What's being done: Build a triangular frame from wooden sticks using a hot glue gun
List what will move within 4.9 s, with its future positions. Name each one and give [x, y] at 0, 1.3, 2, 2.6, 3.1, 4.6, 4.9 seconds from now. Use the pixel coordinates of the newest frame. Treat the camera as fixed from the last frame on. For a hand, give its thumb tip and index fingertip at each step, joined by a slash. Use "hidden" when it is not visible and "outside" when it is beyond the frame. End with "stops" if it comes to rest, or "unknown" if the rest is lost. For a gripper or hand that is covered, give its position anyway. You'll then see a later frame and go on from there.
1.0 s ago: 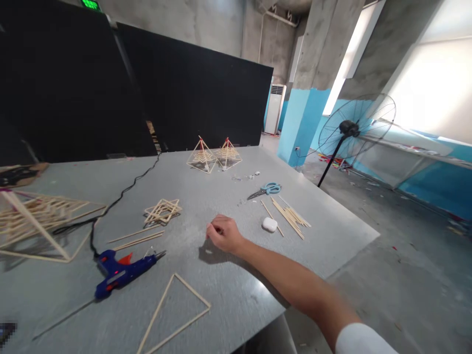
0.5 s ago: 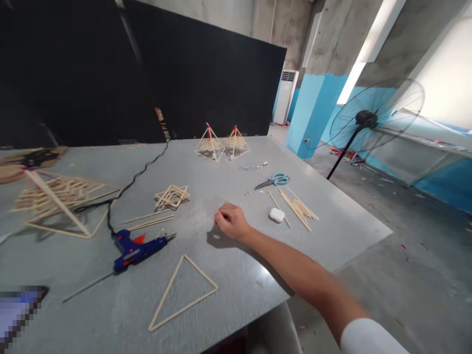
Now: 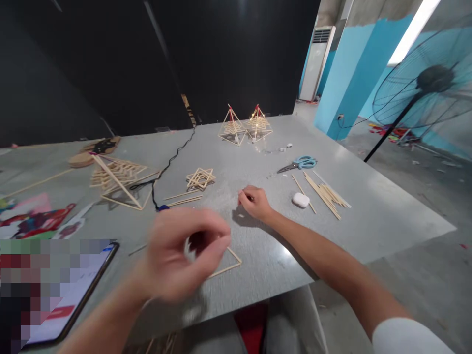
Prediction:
wooden stick triangle frame: [227, 262] [227, 262] [227, 262] [224, 257] [208, 251] [200, 245] [197, 249]

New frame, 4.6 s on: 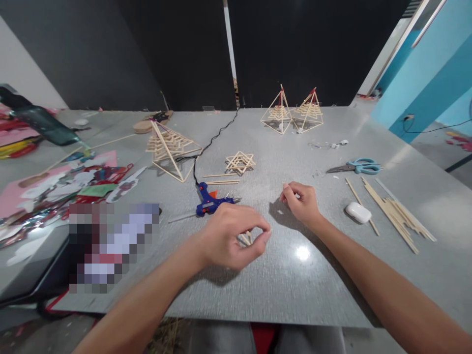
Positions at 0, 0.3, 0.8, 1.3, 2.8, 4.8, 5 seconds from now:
wooden stick triangle frame: [243, 239] [240, 243] [243, 223] [251, 220] [281, 216] [177, 173] [210, 177]
blue hot glue gun: [210, 203] [210, 203] [210, 203] [210, 203] [210, 203] hidden [331, 168]
left hand: [268, 234]/[267, 242] [260, 208]/[257, 223] [242, 174]/[231, 194] [240, 172]/[231, 198] [284, 229]/[289, 228] [190, 158]/[208, 171] [227, 169]/[236, 175]
right hand: [283, 186]/[283, 203] [282, 185]/[283, 203] [275, 207]/[263, 215] [270, 227]/[267, 225] [292, 209]/[284, 214] unknown

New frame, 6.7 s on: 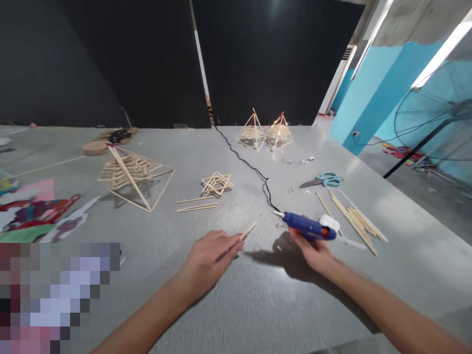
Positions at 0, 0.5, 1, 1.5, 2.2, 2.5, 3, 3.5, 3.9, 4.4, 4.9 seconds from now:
wooden stick triangle frame: [246, 234] [247, 234] [250, 240] [252, 242] [252, 246] [252, 246] [252, 247] [252, 246] stops
blue hot glue gun: [308, 227] [300, 247] [298, 250] [301, 254] [300, 251] [300, 251] [299, 252] stops
left hand: [240, 244]/[246, 239] [241, 251]/[250, 245] [243, 252]/[252, 246] [242, 251]/[251, 246] [241, 252]/[252, 247] [242, 252]/[252, 246] [242, 252]/[250, 250] stops
right hand: [289, 231]/[290, 233] [289, 251]/[290, 241] [289, 255]/[289, 243] [290, 257]/[292, 243] [289, 252]/[292, 241] [290, 253]/[293, 241] [290, 252]/[291, 242] [289, 250]/[290, 242] [290, 248]/[291, 241] stops

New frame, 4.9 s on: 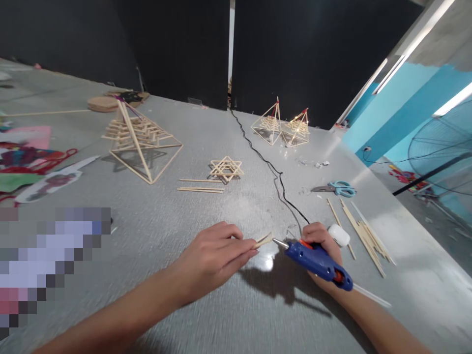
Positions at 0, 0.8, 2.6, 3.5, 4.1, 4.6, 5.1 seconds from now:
wooden stick triangle frame: [262, 241] [263, 239] [262, 242] [263, 251] [257, 230] [254, 225] [247, 220]
blue hot glue gun: [316, 261] [319, 261] [317, 263] [351, 243] [342, 234] [329, 276] [325, 273]
left hand: [253, 250]/[257, 248] [252, 250]/[257, 248] [252, 249]/[257, 248] [248, 245]/[254, 243] [243, 243]/[254, 240] stops
right hand: [301, 251]/[305, 247] [301, 253]/[304, 246] [304, 251]/[306, 246] [320, 229]/[320, 227] [311, 224]/[316, 225] [310, 244]/[314, 245] unknown

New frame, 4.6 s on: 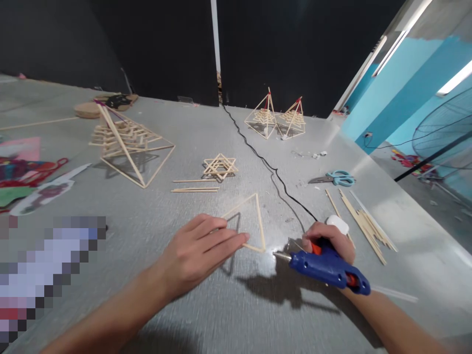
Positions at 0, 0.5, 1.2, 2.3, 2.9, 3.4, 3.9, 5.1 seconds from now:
wooden stick triangle frame: [246, 222] [239, 218] [238, 218] [239, 219] [248, 230] [244, 231] stops
blue hot glue gun: [325, 268] [322, 265] [317, 261] [318, 263] [327, 252] [315, 253] [314, 258] [314, 258]

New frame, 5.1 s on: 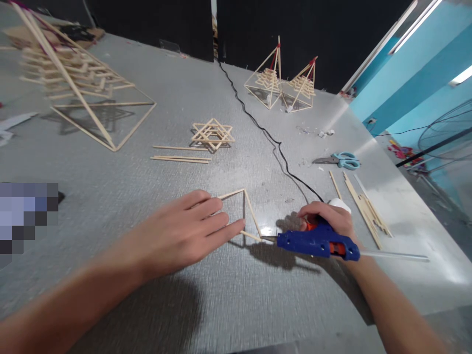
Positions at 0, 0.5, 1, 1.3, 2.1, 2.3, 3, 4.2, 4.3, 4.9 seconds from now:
wooden stick triangle frame: [240, 213] [240, 213] [241, 212] [241, 210] [255, 226] [259, 220] [250, 211] [255, 214] [255, 214] [250, 212]
blue hot glue gun: [316, 242] [313, 242] [320, 232] [324, 231] [325, 241] [326, 247] stops
left hand: [222, 222]/[241, 224] [224, 224]/[241, 224] [221, 222]/[241, 223] [223, 217]/[241, 216] [254, 235]/[263, 246] [254, 236]/[264, 244] [255, 235]/[260, 246] [254, 233]/[259, 248] stops
right hand: [301, 219]/[298, 219] [300, 220]/[297, 218] [302, 214]/[303, 213] [303, 215]/[305, 213] [307, 231]/[311, 221] [308, 235]/[308, 226] [305, 238]/[306, 225] [309, 236]/[309, 227] stops

